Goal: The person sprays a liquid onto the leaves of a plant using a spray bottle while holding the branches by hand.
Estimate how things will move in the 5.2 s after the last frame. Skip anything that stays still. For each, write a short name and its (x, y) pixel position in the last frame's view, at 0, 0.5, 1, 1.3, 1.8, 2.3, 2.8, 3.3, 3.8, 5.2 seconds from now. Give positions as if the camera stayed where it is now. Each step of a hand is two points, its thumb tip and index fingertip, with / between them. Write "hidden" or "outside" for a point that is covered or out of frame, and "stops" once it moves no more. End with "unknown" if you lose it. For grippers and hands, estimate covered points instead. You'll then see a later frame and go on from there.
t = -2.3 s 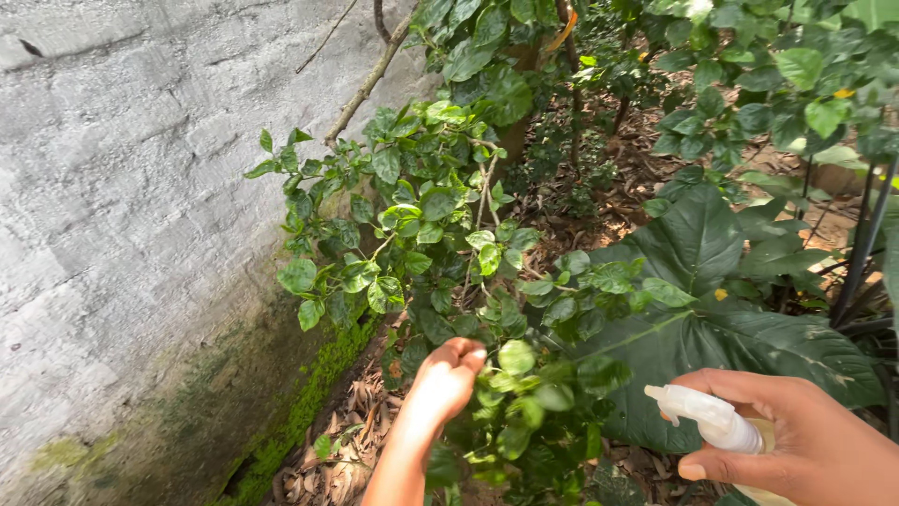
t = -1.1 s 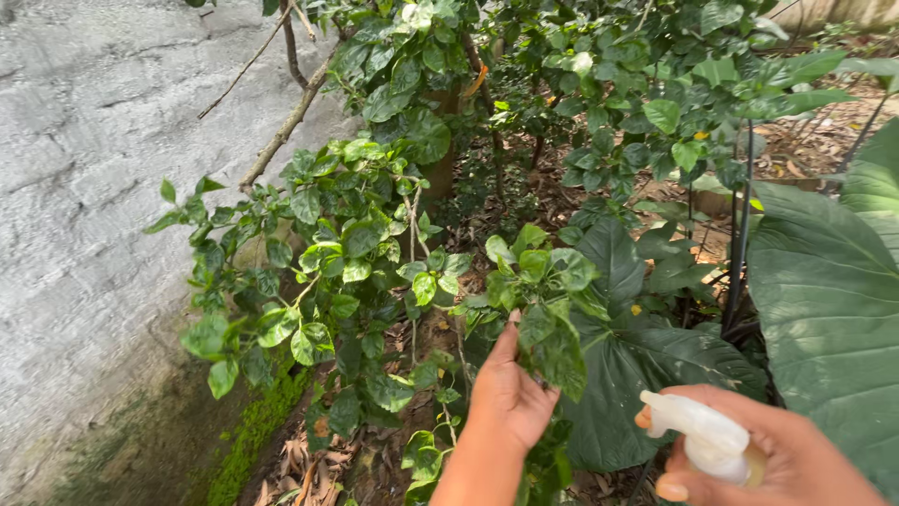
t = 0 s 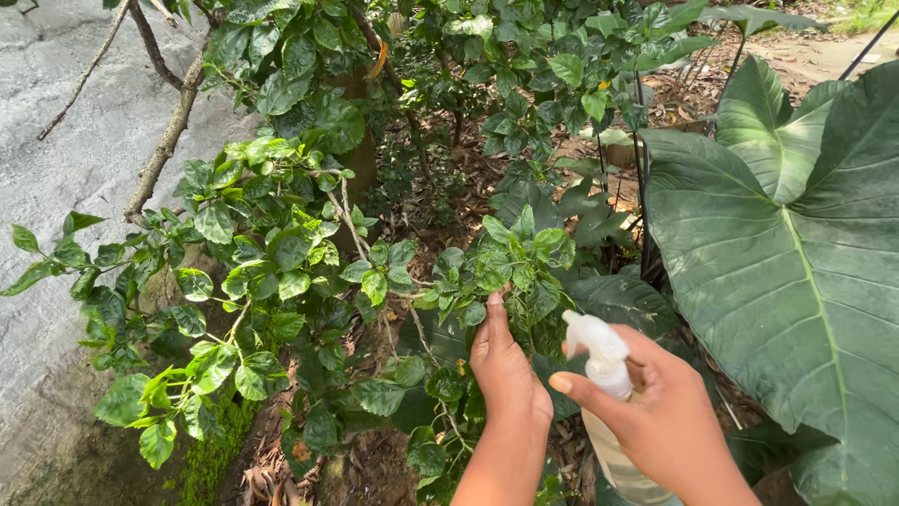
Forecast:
clear spray bottle with white trigger: (614, 401) (614, 411) (628, 402) (640, 398) (631, 410) (630, 414) (624, 433) (617, 429) (632, 427) (671, 409)
leafy branch with long pale stem: (508, 267) (511, 268) (512, 265) (516, 264) (515, 265) (516, 263) (518, 264) (520, 260) (522, 256) (469, 307)
leafy branch with bright green tip: (442, 443) (442, 443) (442, 443) (442, 443) (442, 443) (442, 443) (442, 443) (442, 443) (442, 443) (490, 366)
left hand: (491, 300)/(512, 294) (493, 300)/(510, 288) (490, 289)/(508, 276) (490, 289)/(507, 277) (490, 293)/(507, 283) (490, 293)/(504, 286) (491, 292)/(506, 289) (493, 289)/(509, 290) (496, 278)/(511, 281) (454, 358)/(472, 352)
right hand: (564, 382)/(578, 347) (561, 399)/(575, 364) (575, 387)/(588, 360) (587, 383)/(593, 344) (577, 391)/(593, 368) (580, 399)/(592, 362) (571, 425)/(580, 368) (565, 422)/(580, 377) (571, 419)/(593, 368) (613, 435)/(602, 394)

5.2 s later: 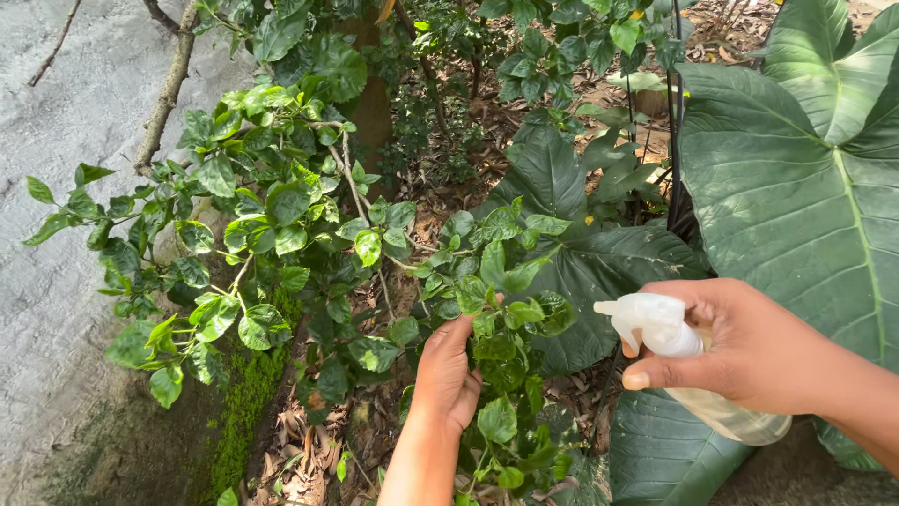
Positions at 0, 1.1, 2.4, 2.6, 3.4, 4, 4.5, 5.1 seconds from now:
clear spray bottle with white trigger: (695, 363) (661, 397) (632, 391) (645, 399) (673, 330) (698, 369) (732, 359) (704, 356)
leafy branch with bright green tip: (506, 320) (442, 398) (450, 411) (459, 404) (498, 373) (520, 354) (528, 337) (524, 342)
left hand: (470, 313)/(488, 308) (422, 358)/(427, 370) (430, 367)/(401, 386) (435, 365)/(397, 386) (466, 341)/(434, 379) (481, 333)/(455, 370) (489, 322)/(469, 360) (489, 322)/(472, 360)
right hand: (632, 388)/(621, 347) (608, 443)/(575, 410) (585, 438)/(577, 397) (601, 445)/(583, 401) (607, 361)/(604, 326) (624, 416)/(612, 362) (658, 394)/(655, 343) (649, 382)/(633, 342)

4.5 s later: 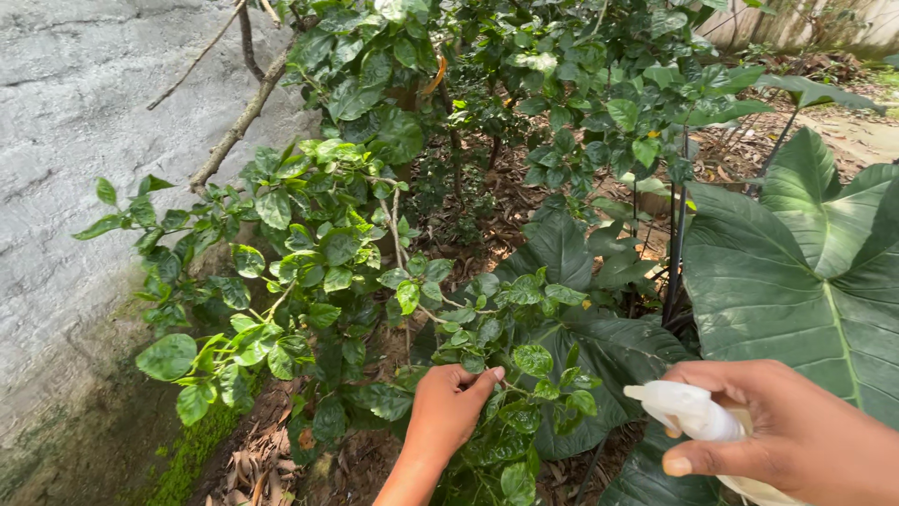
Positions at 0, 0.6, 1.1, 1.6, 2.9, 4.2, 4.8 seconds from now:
clear spray bottle with white trigger: (730, 440) (703, 434) (638, 404) (602, 389) (623, 421) (608, 424) (614, 412)
leafy branch with bright green tip: (538, 391) (533, 396) (519, 410) (514, 426) (462, 451) (419, 432) (418, 431)
left hand: (497, 371)/(471, 405) (499, 371)/(476, 405) (495, 381)/(481, 403) (498, 390)/(485, 407) (457, 410)/(465, 426) (419, 392)/(427, 397) (420, 394)/(428, 397)
right hand: (662, 463)/(659, 415) (653, 451)/(636, 411) (578, 425)/(569, 384) (539, 412)/(543, 379) (565, 446)/(555, 411) (555, 448)/(531, 410) (564, 443)/(540, 401)

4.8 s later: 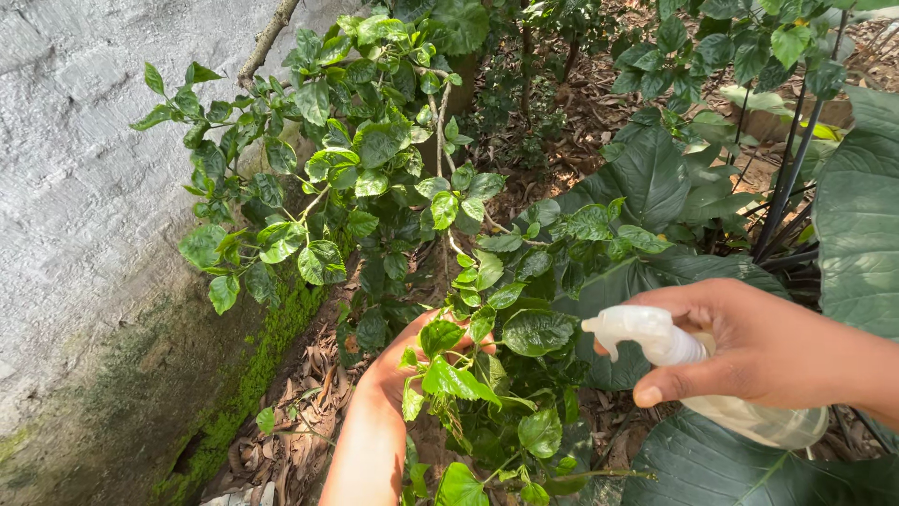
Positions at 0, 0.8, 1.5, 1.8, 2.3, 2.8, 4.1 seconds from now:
clear spray bottle with white trigger: (709, 370) (707, 369) (746, 382) (754, 387) (761, 387) (726, 376) (800, 297)
leafy branch with long pale stem: (583, 232) (583, 232) (583, 232) (583, 232) (583, 232) (538, 257) (519, 241)
leafy branch with bright green tip: (471, 368) (476, 366) (485, 363) (506, 352) (545, 366) stops
left hand: (472, 330)/(481, 333) (469, 334)/(481, 332) (462, 340)/(474, 332) (473, 338)/(484, 344) (427, 318)/(404, 318) (445, 252)/(434, 241) (432, 238)/(447, 235)
right hand: (641, 398)/(612, 349) (639, 399)/(621, 354) (672, 390)/(663, 348) (700, 394)/(680, 352) (716, 402)/(695, 363) (699, 393)/(671, 349) (760, 312)/(729, 263)

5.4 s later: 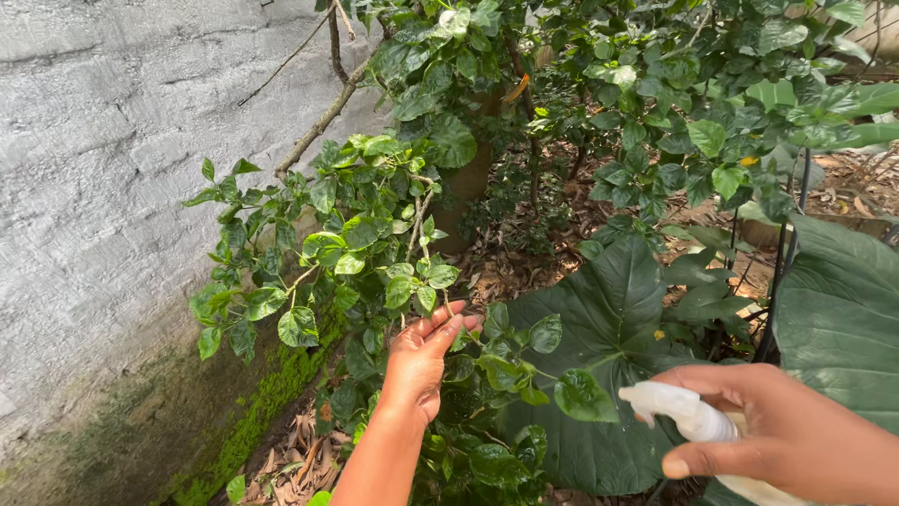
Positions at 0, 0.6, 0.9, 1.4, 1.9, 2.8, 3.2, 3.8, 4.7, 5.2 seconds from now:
clear spray bottle with white trigger: (728, 440) (753, 462) (766, 468) (764, 469) (745, 455) (673, 401) (681, 393) (661, 407) (699, 429) (711, 440)
right hand: (664, 459)/(647, 395) (689, 486)/(672, 425) (711, 495)/(690, 441) (710, 494)/(683, 433) (680, 475)/(656, 412) (606, 399)/(601, 366) (610, 386)/(607, 350) (594, 414)/(584, 374) (626, 442)/(637, 396) (639, 453)/(646, 396)

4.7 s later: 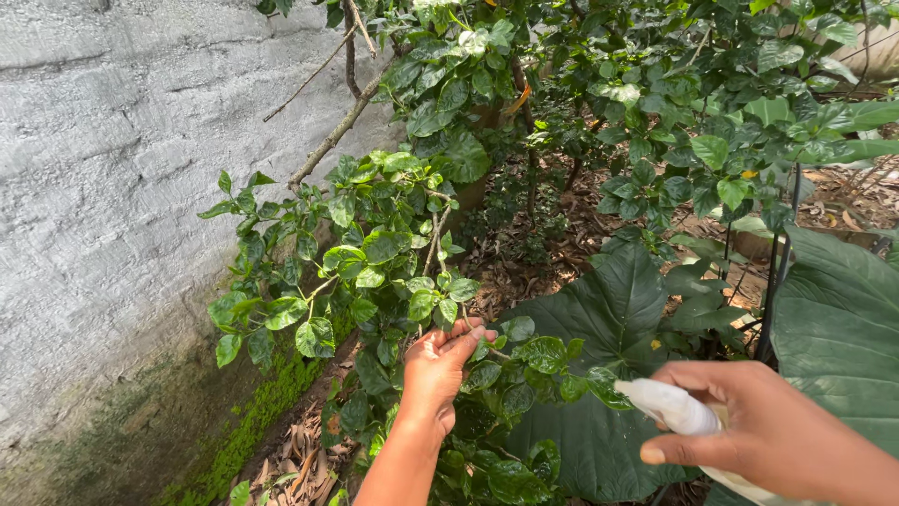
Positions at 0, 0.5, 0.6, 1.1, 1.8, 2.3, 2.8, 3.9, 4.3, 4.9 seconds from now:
clear spray bottle with white trigger: (712, 436) (724, 447) (717, 446) (716, 458) (702, 434) (708, 435) (713, 438) (680, 459) (673, 446) (637, 394)
leafy branch with long pale stem: (538, 363) (536, 360) (537, 360) (538, 357) (542, 360) (541, 354) (542, 356) (548, 349) (550, 344) (522, 359)
left hand: (479, 332)/(478, 323) (480, 328)/(482, 323) (481, 328)/(483, 323) (484, 323)/(483, 327) (489, 324)/(490, 325) (486, 320)/(484, 322) (487, 322)/(485, 322) (495, 317)/(488, 319) (497, 317)/(496, 314) (494, 324)/(495, 314)
right hand: (640, 448)/(649, 402) (653, 459)/(657, 403) (650, 459)/(651, 395) (639, 474)/(642, 426) (630, 437)/(637, 402) (626, 435)/(636, 387) (627, 436)/(635, 384) (610, 472)/(600, 405) (599, 456)/(605, 401) (567, 406)/(571, 367)

